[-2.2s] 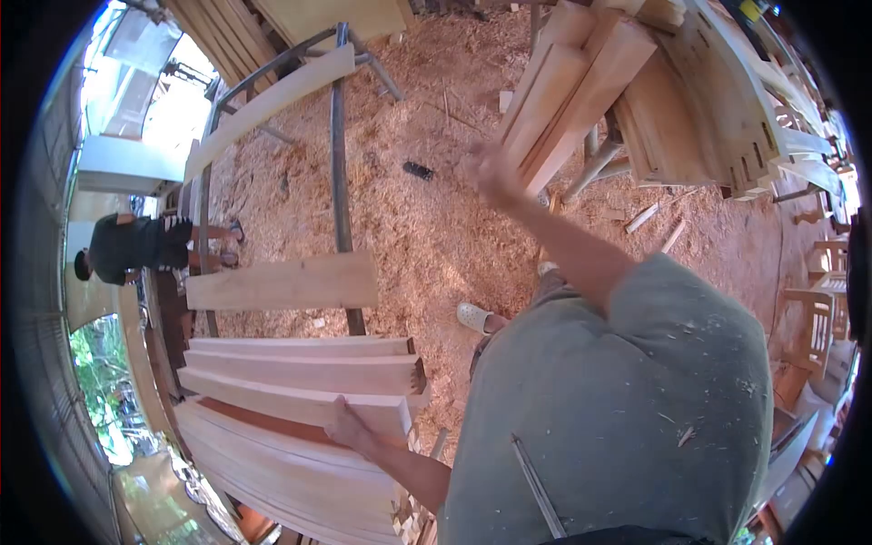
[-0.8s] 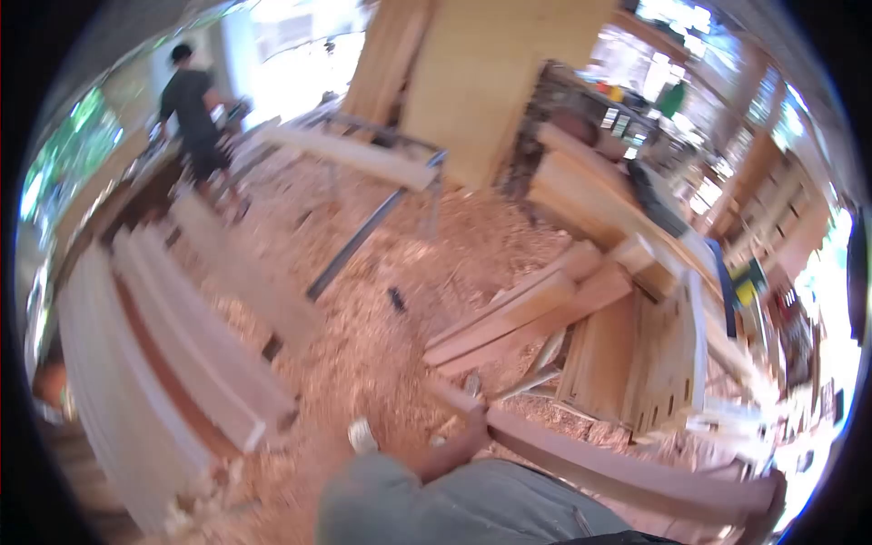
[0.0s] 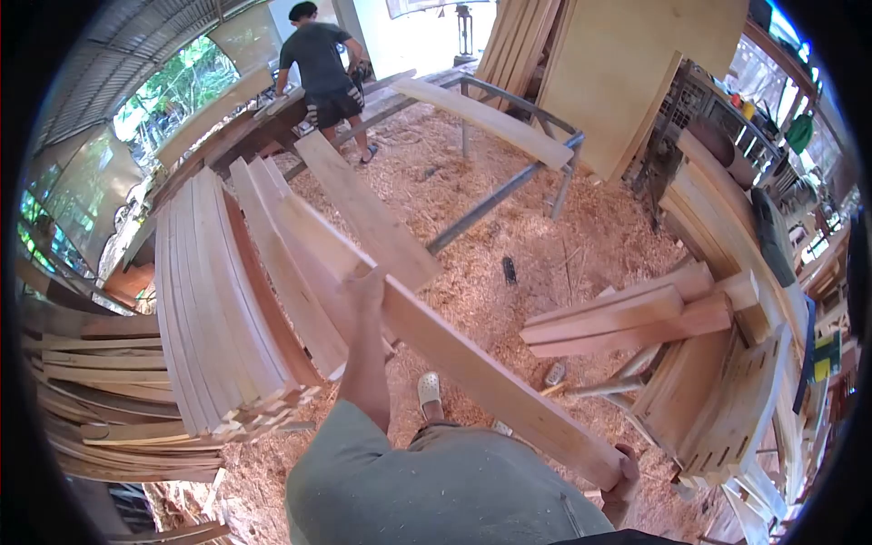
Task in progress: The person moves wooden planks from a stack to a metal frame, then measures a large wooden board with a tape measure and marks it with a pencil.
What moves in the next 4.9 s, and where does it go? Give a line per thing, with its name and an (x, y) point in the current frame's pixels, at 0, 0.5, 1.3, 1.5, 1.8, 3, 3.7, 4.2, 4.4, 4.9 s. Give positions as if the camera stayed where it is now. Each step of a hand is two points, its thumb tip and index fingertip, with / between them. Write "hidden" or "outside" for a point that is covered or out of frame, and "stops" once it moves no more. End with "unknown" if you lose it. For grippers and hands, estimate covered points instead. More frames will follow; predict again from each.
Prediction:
reddish wooden plank: (436, 343) (357, 280) (293, 241) (307, 242) (312, 250) (291, 268) (291, 268) hidden hidden hidden
light tan wooden plank: (609, 317) (609, 317) (609, 317) (609, 317) (609, 317) (623, 407) (533, 355) (375, 315) (314, 266) (285, 255)
left hand: (377, 271)/(364, 277) (360, 261)/(337, 253) (319, 251)/(299, 247) (317, 252)/(291, 249) (321, 251)/(288, 242) (494, 369)/(499, 393) (508, 275)/(492, 279) (320, 239)/(309, 244) (345, 295)/(331, 294) (305, 288)/(287, 285)
right hand: (627, 460)/(620, 445) (481, 373)/(468, 380) (388, 368)/(369, 313) (375, 351)/(363, 297) (549, 268)/(573, 256) (711, 436)/(737, 399) (641, 516)/(639, 505) (522, 408)/(514, 397) (401, 375)/(401, 367) (479, 374)/(486, 362)

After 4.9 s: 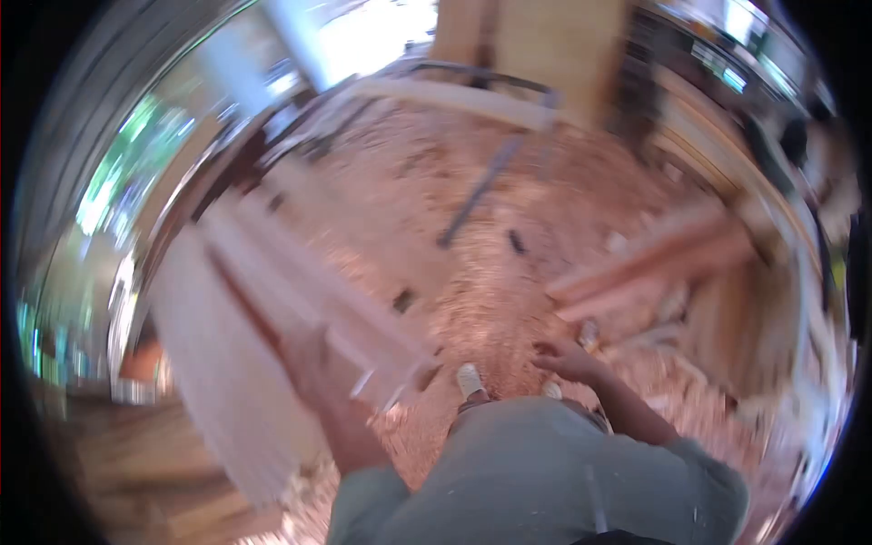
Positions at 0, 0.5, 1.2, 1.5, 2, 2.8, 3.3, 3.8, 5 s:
reddish wooden plank: (657, 277) (662, 271) (659, 349) (685, 458) (599, 320) (392, 313) (322, 298) (309, 295) (326, 308)
pinkish wooden plank: (640, 251) (640, 251) (640, 251) (640, 251) (640, 251) (640, 251) (640, 251) (625, 257) (547, 436)
left hand: (330, 329)/(309, 331) (335, 326)/(312, 332) (581, 350)/(584, 375) (609, 381)/(618, 389) (601, 289)/(587, 285) (365, 277)/(333, 267) (340, 286)/(315, 285) (357, 304)/(334, 299) (397, 527)/(394, 512)
right hand: (533, 361)/(534, 346) (733, 240)/(745, 230) (710, 383)/(728, 337) unknown

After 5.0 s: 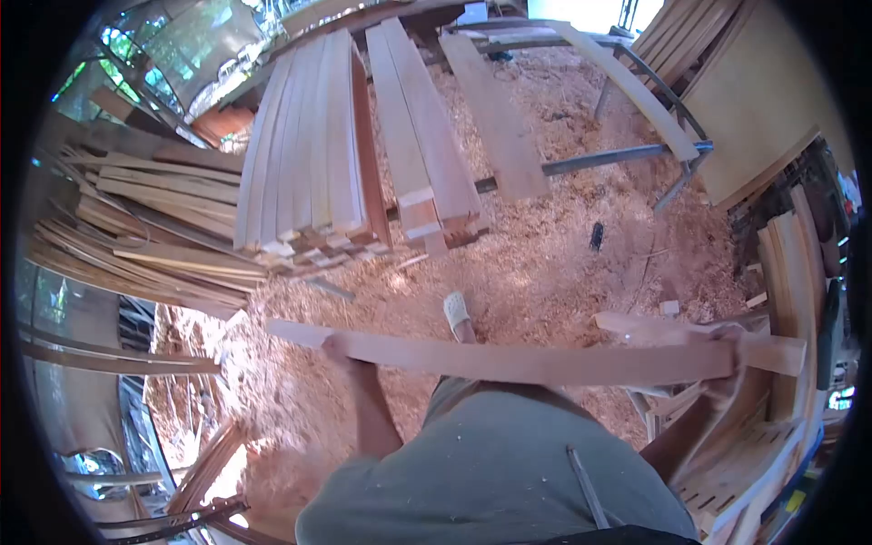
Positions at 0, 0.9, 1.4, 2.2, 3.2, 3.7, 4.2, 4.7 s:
pinkish wooden plank: (511, 362) (448, 191) (417, 126) (439, 115) (423, 127) (423, 127) hidden hidden
pale wooden plank: (695, 337) (695, 337) (695, 337) (717, 343) (598, 344) (428, 341) (510, 225) (493, 181)
left hand: (328, 338)/(337, 328) (436, 128)/(421, 127) (424, 135)/(411, 125) (407, 166)/(401, 158) (419, 331)/(438, 339) (252, 320)/(270, 289) (464, 146)/(465, 143) (470, 141)/(450, 118)
right hand: (701, 389)/(728, 334) (583, 421)/(563, 423) (550, 202)/(546, 193) (784, 349)/(799, 351) (792, 404)/(841, 301) (716, 387)/(719, 355) (667, 479)/(665, 451) (621, 409)/(624, 400)

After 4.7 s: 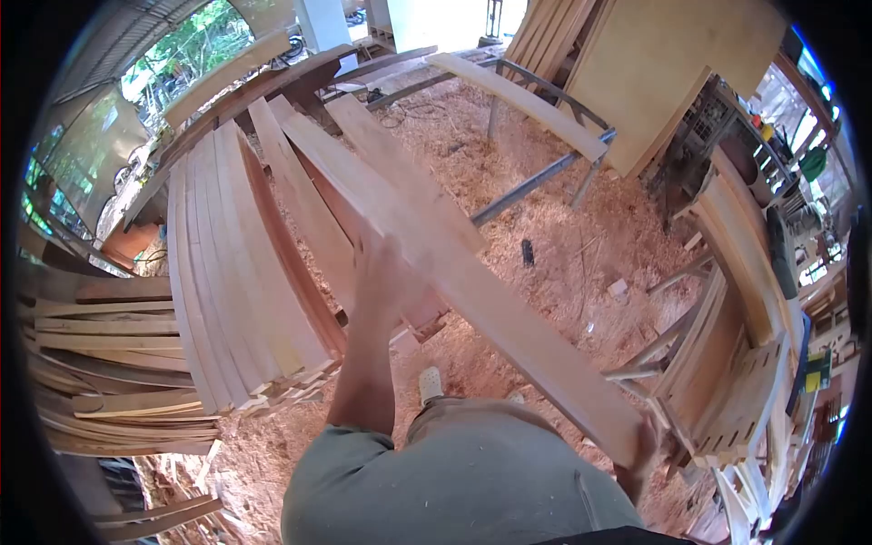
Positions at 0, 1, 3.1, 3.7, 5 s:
pale wooden plank: (450, 272) (398, 229) hidden hidden hidden
left hand: (425, 248)/(394, 225) (375, 200)/(367, 202) (677, 6)/outside (711, 92)/(710, 97) (660, 86)/(658, 86)
right hand: (639, 425)/(637, 416) (434, 301)/(434, 292) (756, 91)/(764, 68) (774, 220)/(782, 231) (662, 150)/(665, 159)

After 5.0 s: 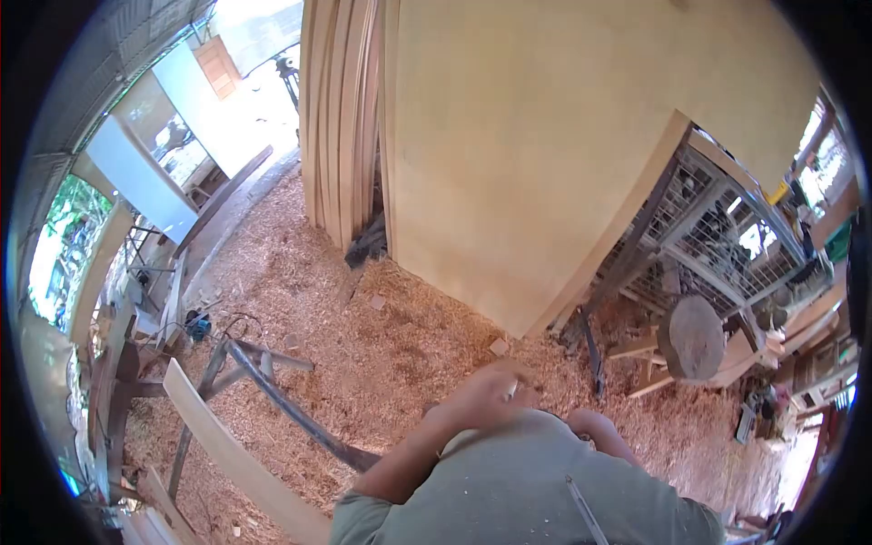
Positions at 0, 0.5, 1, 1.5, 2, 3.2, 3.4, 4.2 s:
tape measure with yellow blade: hidden (466, 329) (351, 307) (287, 276) (260, 205) (279, 197) (280, 198) (266, 194)
left hand: (530, 398)/(526, 388) (470, 333)/(460, 334) (351, 313)/(348, 316) (290, 274)/(286, 279) (264, 207)/(259, 212) (276, 207)/(278, 204) (284, 205)/(284, 206) (265, 194)/(268, 204)
right hand: (557, 426)/(568, 426) (467, 344)/(464, 334) (340, 313)/(340, 303) (339, 266)/(343, 269) (266, 208)/(272, 213) (273, 214)/(275, 215) (278, 209)/(281, 214) (267, 201)/(273, 208)

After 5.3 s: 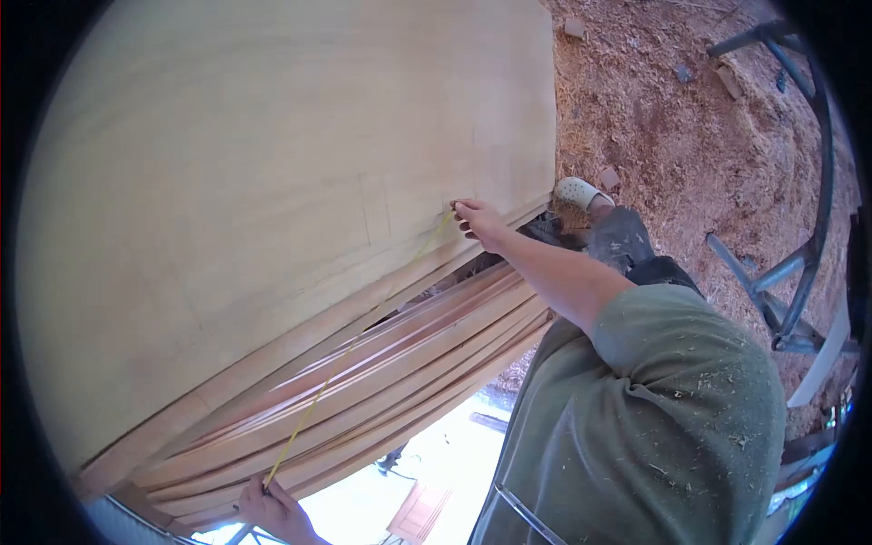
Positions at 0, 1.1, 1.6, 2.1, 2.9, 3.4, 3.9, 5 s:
tape measure with yellow blade: (267, 488) (225, 482) (202, 475) (157, 379) (158, 378) (156, 382) (156, 381) (161, 386)
left hand: (269, 486)/(256, 481) (225, 470)/(219, 475) (202, 468)/(188, 460) (160, 373)/(158, 384) (159, 370)/(157, 383) (158, 368)/(157, 383) (158, 365)/(153, 374) (158, 399)/(150, 394)

